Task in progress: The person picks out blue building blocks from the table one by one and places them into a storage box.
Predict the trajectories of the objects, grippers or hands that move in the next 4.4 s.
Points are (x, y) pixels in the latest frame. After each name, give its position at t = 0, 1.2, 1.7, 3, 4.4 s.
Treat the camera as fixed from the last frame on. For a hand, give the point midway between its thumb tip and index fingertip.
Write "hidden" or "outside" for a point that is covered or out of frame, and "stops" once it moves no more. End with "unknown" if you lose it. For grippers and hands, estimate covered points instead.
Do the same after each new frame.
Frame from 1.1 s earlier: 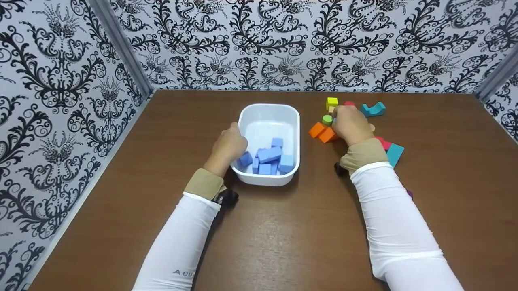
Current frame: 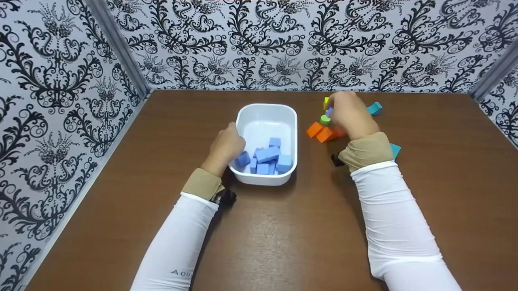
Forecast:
small blue building block: (329, 112) (283, 129) (274, 144) hidden (273, 163)
right hand: (331, 113) (282, 134) (276, 148) (275, 163) unknown

